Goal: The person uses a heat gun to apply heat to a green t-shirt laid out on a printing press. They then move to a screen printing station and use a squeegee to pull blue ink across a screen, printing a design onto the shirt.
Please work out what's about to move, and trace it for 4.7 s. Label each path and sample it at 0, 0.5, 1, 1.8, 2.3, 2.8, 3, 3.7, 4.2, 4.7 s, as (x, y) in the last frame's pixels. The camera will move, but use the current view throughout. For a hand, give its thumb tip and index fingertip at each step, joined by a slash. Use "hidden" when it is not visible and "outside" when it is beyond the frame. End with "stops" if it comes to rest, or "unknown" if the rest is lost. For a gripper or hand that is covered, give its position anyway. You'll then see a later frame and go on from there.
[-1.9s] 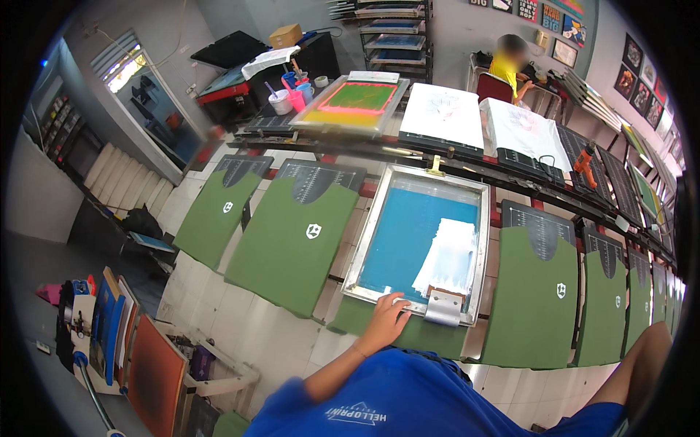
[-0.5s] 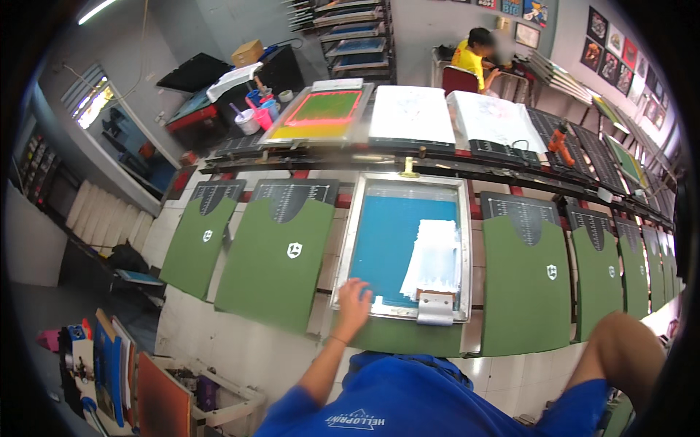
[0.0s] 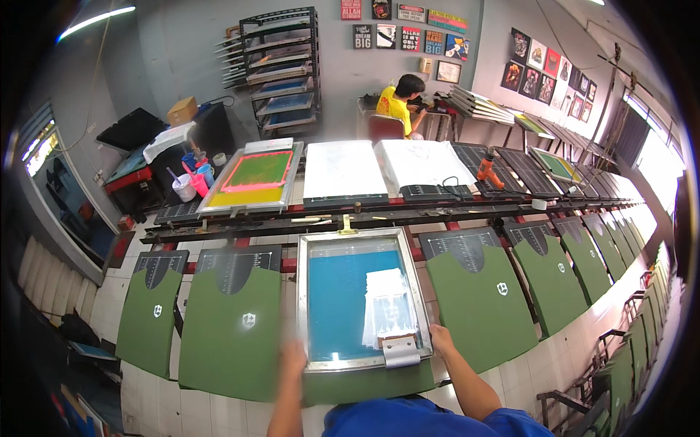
aluminium printing screen with blue mesh: (359, 297) (355, 297) (428, 293) (471, 280) (467, 279) stops
metal-handled squeegee: (400, 350) (400, 350) (400, 350) (400, 350) (400, 350) (400, 350) (400, 350) (505, 320) (498, 284) (500, 306)
left hand: (295, 340)/(295, 345) (294, 340)/(296, 349) (368, 346)/(369, 354) (426, 326)/(426, 335) (422, 328)/(419, 332) (406, 338)/(411, 336) (409, 337)/(412, 337) (485, 336)/(484, 339) (492, 334)/(498, 340) (494, 334)/(499, 340)
right hand: (426, 326)/(423, 326) (426, 327)/(421, 325) (491, 322)/(487, 318) (515, 300)/(511, 298) (513, 297)/(509, 297) (509, 302)/(506, 303) (509, 302)/(506, 303) (508, 331)/(506, 315) (501, 291)/(498, 285) (504, 312)/(500, 305)

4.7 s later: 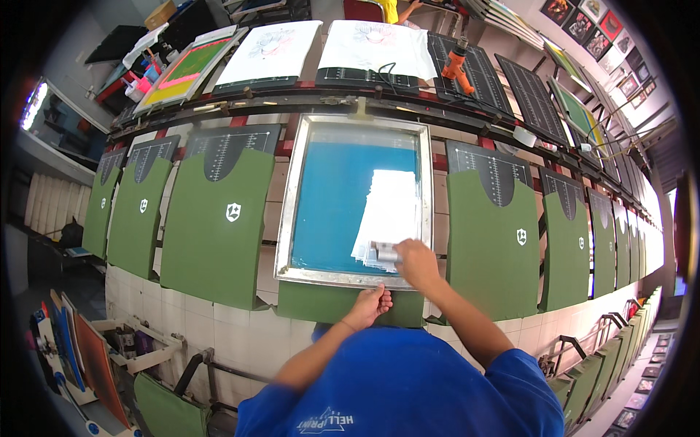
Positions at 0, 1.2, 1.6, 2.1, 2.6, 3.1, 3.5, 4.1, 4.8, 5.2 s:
aluminium printing screen with blue mesh: (358, 200) (364, 200) (364, 200) (364, 200) (364, 200) (372, 200) (364, 193) (489, 219) (504, 216) (496, 215)
metal-handled squeegee: (389, 252) (387, 277) (393, 211) (393, 241) (393, 266) (525, 276) stops
left hand: (382, 283)/(387, 295) (381, 287)/(389, 271) (390, 222)/(396, 211) (385, 248)/(392, 236) (384, 277)/(391, 264) (296, 232)/(288, 227) (283, 226)/(281, 235) (406, 250)/(404, 252) (442, 243)/(437, 252) (422, 253)/(427, 252)
right hand: (400, 263)/(397, 250) (398, 281)/(395, 270) (406, 219)/(401, 213) (402, 243)/(397, 236) (400, 273)/(397, 260) (420, 267)/(427, 256) (426, 255)/(422, 253) (525, 275)/(520, 284) (538, 260)/(532, 262) (534, 260)/(529, 260)

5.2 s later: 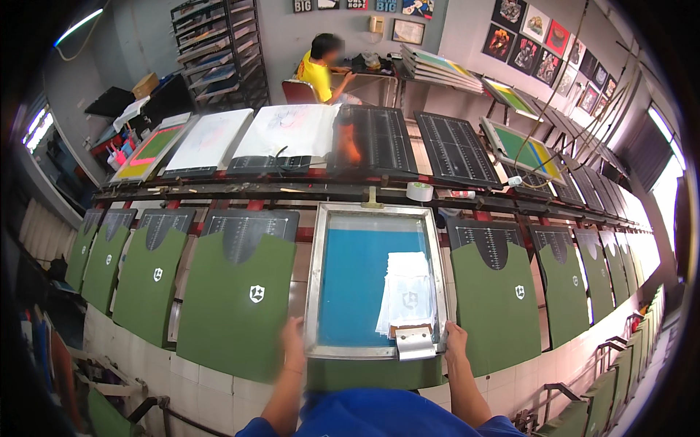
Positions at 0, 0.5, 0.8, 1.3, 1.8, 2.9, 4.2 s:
metal-handled squeegee: (413, 342) (413, 342) (409, 343) (405, 329) (407, 273) (405, 342) (407, 285)
left hand: (291, 319)/(303, 319) (291, 320)/(299, 322) (338, 343)/(337, 340) (397, 351)/(404, 359) (397, 352)/(404, 362) (401, 348)/(408, 337) (403, 294)/(411, 286)
right hand: (447, 321)/(442, 322) (442, 323)/(437, 324) (422, 344)/(430, 328) (420, 335)/(416, 325) (418, 281)/(413, 273) (417, 342)/(412, 335) (420, 290)/(414, 287)

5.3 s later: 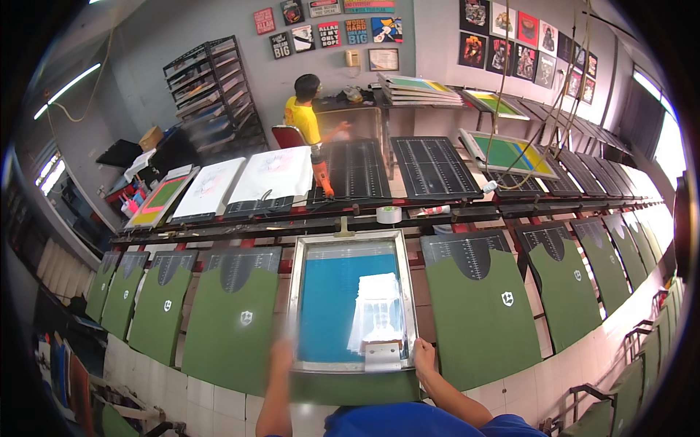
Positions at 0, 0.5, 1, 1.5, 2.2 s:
aluminium printing screen with blue mesh: (351, 299) (383, 308) (487, 290) (486, 283) (480, 288)
left hand: (287, 338)/(289, 343) (318, 355)/(319, 357) (425, 338)/(424, 343) (421, 335)/(422, 336) (410, 343)/(416, 342)
right hand: (417, 339)/(414, 341) (461, 345)/(456, 345) (540, 321)/(533, 326) (536, 309)/(530, 312) (530, 317)/(525, 318)

